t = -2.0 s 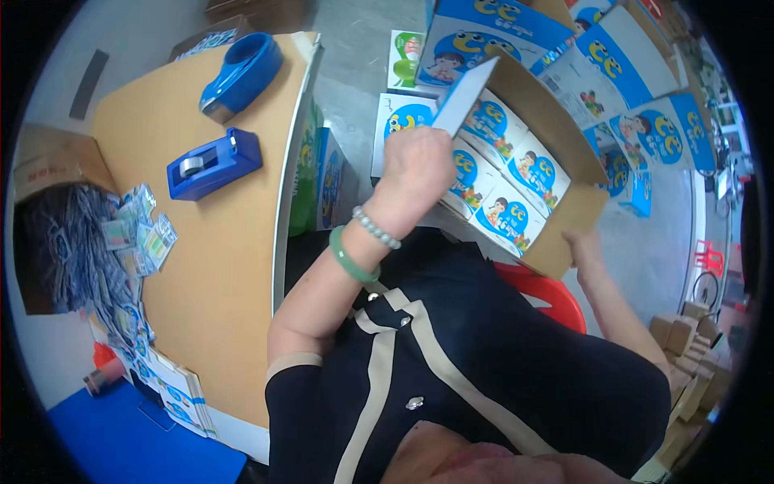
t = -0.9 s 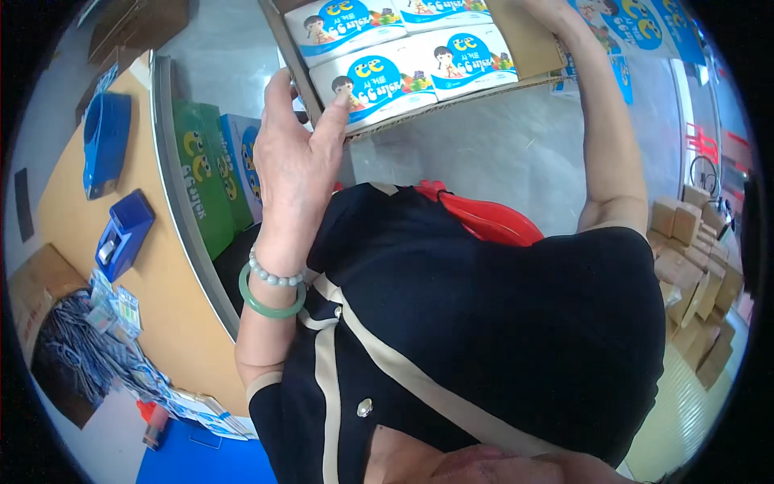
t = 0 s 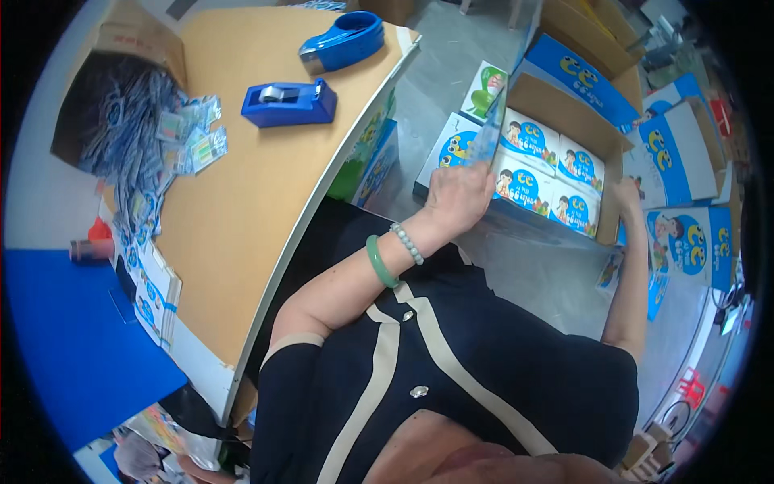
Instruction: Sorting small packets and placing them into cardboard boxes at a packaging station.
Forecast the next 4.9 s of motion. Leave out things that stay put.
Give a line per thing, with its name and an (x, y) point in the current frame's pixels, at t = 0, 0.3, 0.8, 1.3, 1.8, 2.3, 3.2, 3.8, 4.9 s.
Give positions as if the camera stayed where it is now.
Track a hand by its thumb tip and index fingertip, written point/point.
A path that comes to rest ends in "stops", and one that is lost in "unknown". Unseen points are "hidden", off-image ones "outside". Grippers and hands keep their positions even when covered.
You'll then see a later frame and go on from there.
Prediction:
blue printed cardboard carton: (550, 172) (553, 169) (527, 150) (537, 146) (528, 155) (510, 138) (513, 139) (508, 133) (499, 146)
left hand: (492, 177)/(479, 181) (496, 198)/(483, 204) (494, 233)/(508, 214) (511, 172)/(523, 150) (505, 184)/(515, 170) (488, 171)/(496, 163) (473, 93)/(472, 71) (498, 121)/(495, 95) unknown
right hand: (611, 182)/(612, 184) (619, 171)/(621, 171) (566, 120)/(570, 111) (563, 111)/(577, 102) (551, 110)/(561, 89) (497, 86)/(503, 71) (487, 109)/(508, 90) (546, 164)/(544, 145) (523, 88)/(530, 70)

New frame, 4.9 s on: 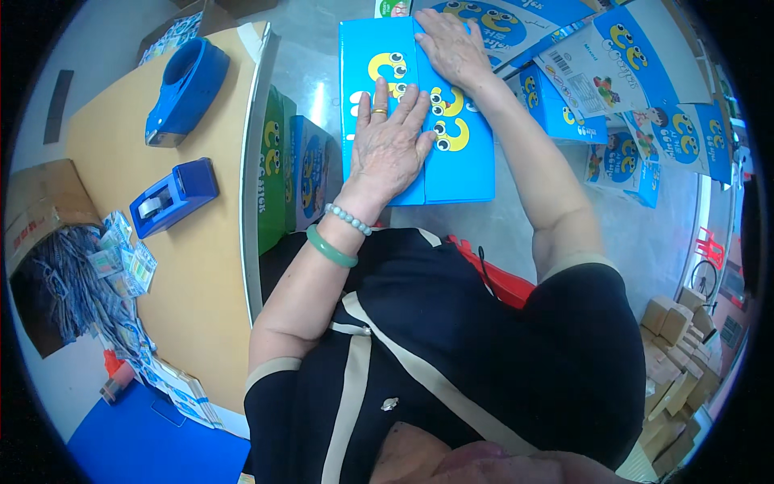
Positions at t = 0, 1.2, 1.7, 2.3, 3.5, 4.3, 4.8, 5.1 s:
blue handheld packing tape dispenser: (187, 90) (203, 78) (482, 56) (478, 69) (403, 108) (398, 77) (455, 92) (454, 91)
right hand: (420, 37)/(420, 11) (227, 73)/(228, 58) (495, 93)/(481, 64) (487, 107)/(477, 76) (508, 85)/(483, 64) (446, 80)/(445, 61) (462, 48)/(452, 46) (501, 23)/(482, 41)

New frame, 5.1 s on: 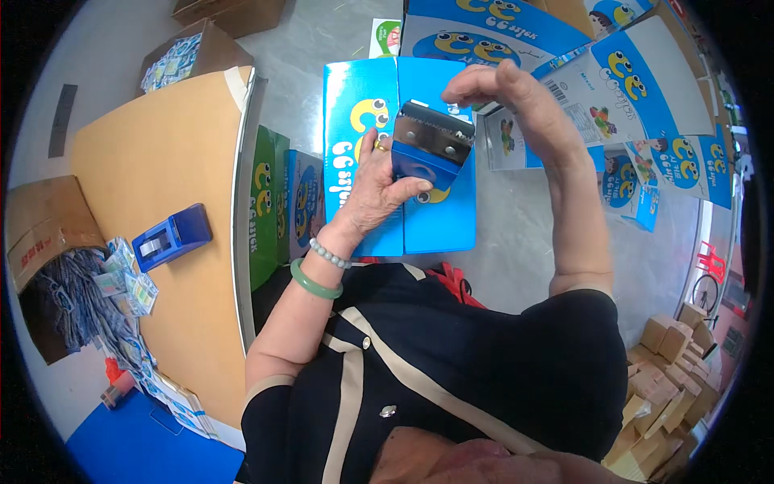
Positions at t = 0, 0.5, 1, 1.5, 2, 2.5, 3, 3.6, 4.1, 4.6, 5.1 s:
blue handheld packing tape dispenser: (432, 145) (431, 132) (423, 91) (413, 92) (427, 98) (425, 102) (416, 102) (401, 95) (389, 112) (417, 134) (406, 132)
left hand: (434, 186)/(432, 156) (436, 181)/(428, 149) (424, 85)/(426, 99) (406, 100)/(424, 120) (420, 128)/(426, 143) (442, 145)/(423, 154) (419, 130)/(415, 152) (382, 78)/(424, 100) (340, 120)/(383, 115) (427, 159)/(431, 175) (380, 164)/(408, 164)
right hand: (478, 77)/(459, 95) (437, 82)/(441, 92) (425, 46)/(422, 48) (414, 43)/(415, 47) (415, 41)/(418, 47) (408, 38)/(408, 44) (398, 43)/(400, 48) (405, 37)/(403, 43) (386, 42)/(388, 50) (384, 37)/(390, 49) (431, 11)/(429, 22)

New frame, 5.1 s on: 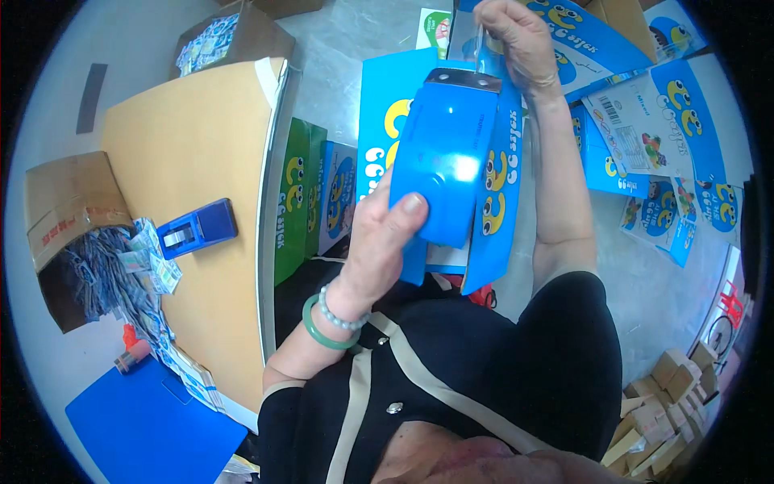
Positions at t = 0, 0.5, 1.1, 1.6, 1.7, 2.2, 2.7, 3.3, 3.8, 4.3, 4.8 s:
blue handheld packing tape dispenser: (444, 157) (372, 134) (421, 144) (428, 157) (430, 156) (448, 179) (445, 181) (442, 178) (444, 180) (447, 179) (451, 181)
left hand: (412, 195)/(443, 190) (315, 172)/(359, 178) (384, 187)/(424, 169) (419, 199)/(436, 190) (424, 202)/(443, 195) (432, 213)/(448, 203) (434, 219)/(442, 218) (429, 211)/(445, 212) (429, 217)/(443, 212) (432, 211)/(444, 216) (443, 209)/(455, 219)
right hand: (481, 13)/(479, 24) (427, 28)/(435, 37) (431, 27)/(440, 38) (423, 33)/(430, 41) (424, 31)/(431, 39) (437, 38)/(449, 47) (434, 31)/(445, 39) (434, 38)/(448, 46) (438, 20)/(445, 30) (432, 44)/(441, 50) (440, 55)/(441, 48)

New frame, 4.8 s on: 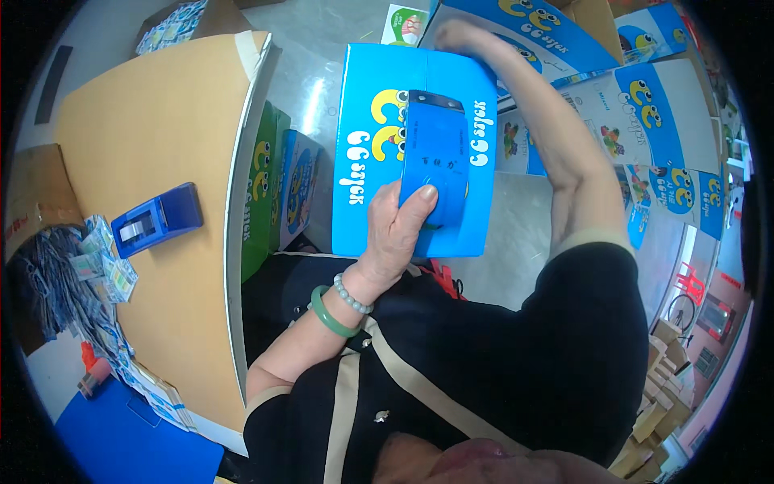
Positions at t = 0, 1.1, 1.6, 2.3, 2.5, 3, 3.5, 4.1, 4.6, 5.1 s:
blue printed cardboard carton: (416, 148) (415, 174) (409, 217) (404, 205) (408, 197) (408, 212) (406, 190) (395, 141) (388, 160) (388, 161)
blue handheld packing tape dispenser: (435, 160) (415, 283) (415, 314) (411, 307) (419, 302) (416, 312) (409, 309) (391, 265) (390, 244) (390, 270)
left hand: (430, 187)/(437, 199) (404, 302)/(418, 305) (411, 329)/(425, 327) (408, 326)/(424, 313) (415, 321)/(426, 307) (414, 328)/(424, 319) (405, 328)/(417, 312) (388, 284)/(396, 264) (389, 270)/(397, 246) (386, 297)/(399, 275)
right hand: (412, 44)/(411, 39) (369, 109)/(365, 65) (364, 166)/(354, 111) (396, 175)/(389, 120) (387, 168)/(381, 117) (371, 186)/(358, 139) (443, 243)/(431, 208) (430, 184)/(427, 155) (379, 134)/(363, 103) (335, 132)/(326, 89)

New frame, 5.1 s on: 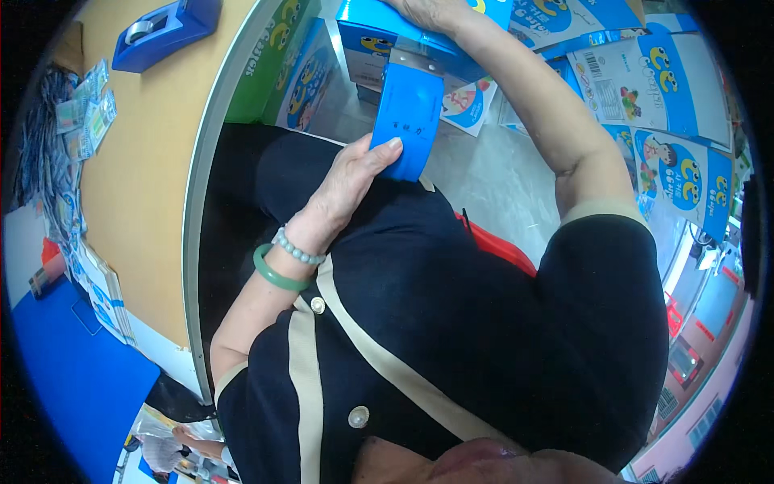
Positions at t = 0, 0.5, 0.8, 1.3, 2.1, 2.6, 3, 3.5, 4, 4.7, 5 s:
blue printed cardboard carton: (423, 27) (419, 39) (416, 50) (408, 54) (431, 22) outside outside outside outside (482, 73) (485, 119)
blue handheld packing tape dispenser: (408, 117) (396, 144) (392, 146) (380, 124) (337, 111) (255, 191) (76, 142) outside outside stops
left hand: (400, 138)/(413, 137) (385, 163)/(398, 171) (383, 161)/(396, 175) (376, 96)/(388, 115) (323, 73)/(343, 83) (244, 224)/(280, 218) (91, 144)/(99, 152) outside outside (404, 34)/(383, 4) (434, 52)/(423, 22)
right hand: outside outside outside outside (397, 31)/outside (325, 20)/(338, 7) (342, 19)/(343, 2) (408, 16)/outside outside (549, 53)/(566, 59) (575, 133)/(549, 121)

